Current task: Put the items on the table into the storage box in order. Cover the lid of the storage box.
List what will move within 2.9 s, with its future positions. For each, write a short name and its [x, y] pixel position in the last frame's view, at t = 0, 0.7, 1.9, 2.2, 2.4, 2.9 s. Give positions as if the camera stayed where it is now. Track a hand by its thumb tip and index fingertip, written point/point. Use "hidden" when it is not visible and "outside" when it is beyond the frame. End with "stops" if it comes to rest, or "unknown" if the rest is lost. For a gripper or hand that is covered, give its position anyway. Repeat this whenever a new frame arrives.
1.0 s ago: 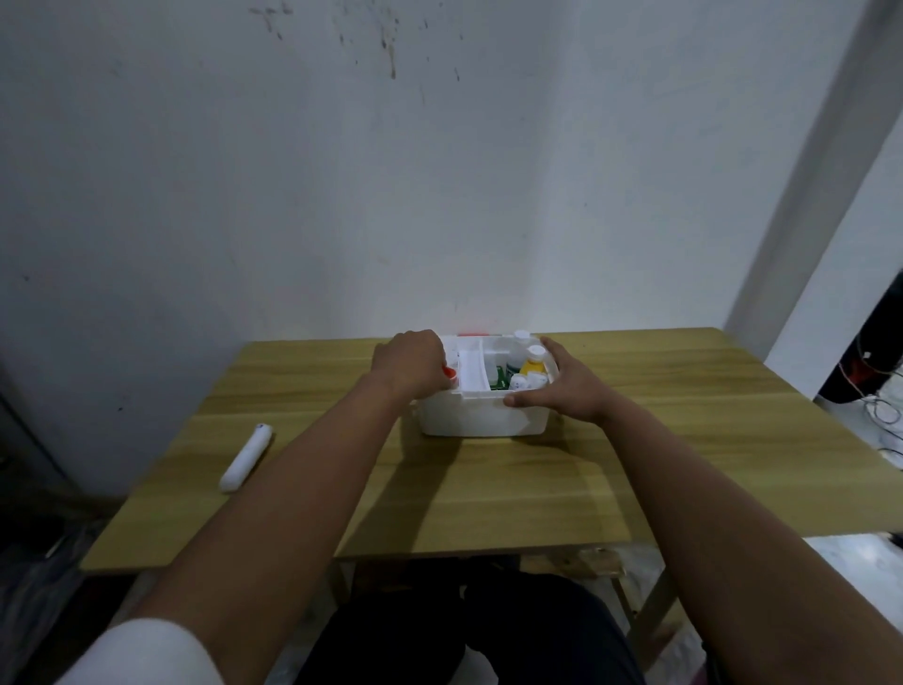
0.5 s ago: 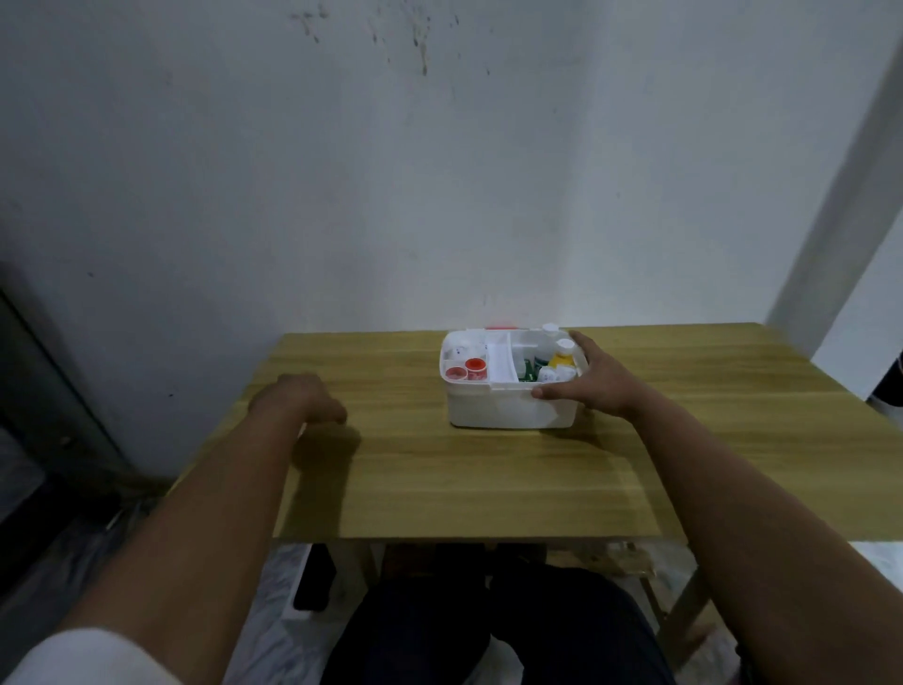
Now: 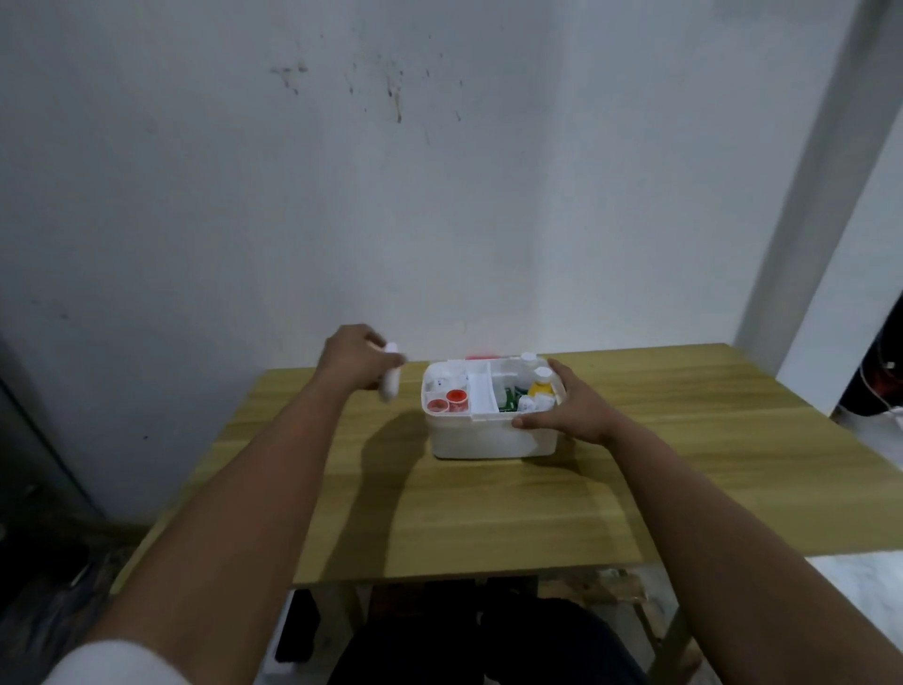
white oblong tube: [389, 371] [485, 389] [479, 400] stops
clear box lid with red handle and latch: [484, 359] [484, 359] [492, 352] [492, 400] [495, 406] [491, 380]
left hand: [407, 361]/[386, 353] [488, 358]/[465, 371] [419, 301]/[434, 336] [477, 406]/[449, 374] [484, 464]/[454, 382] [470, 432]/[451, 361]
right hand: [517, 425]/[534, 365] [520, 427]/[534, 367] [551, 312]/[543, 336] [508, 435]/[527, 379] [508, 457]/[529, 380] [510, 432]/[529, 360]

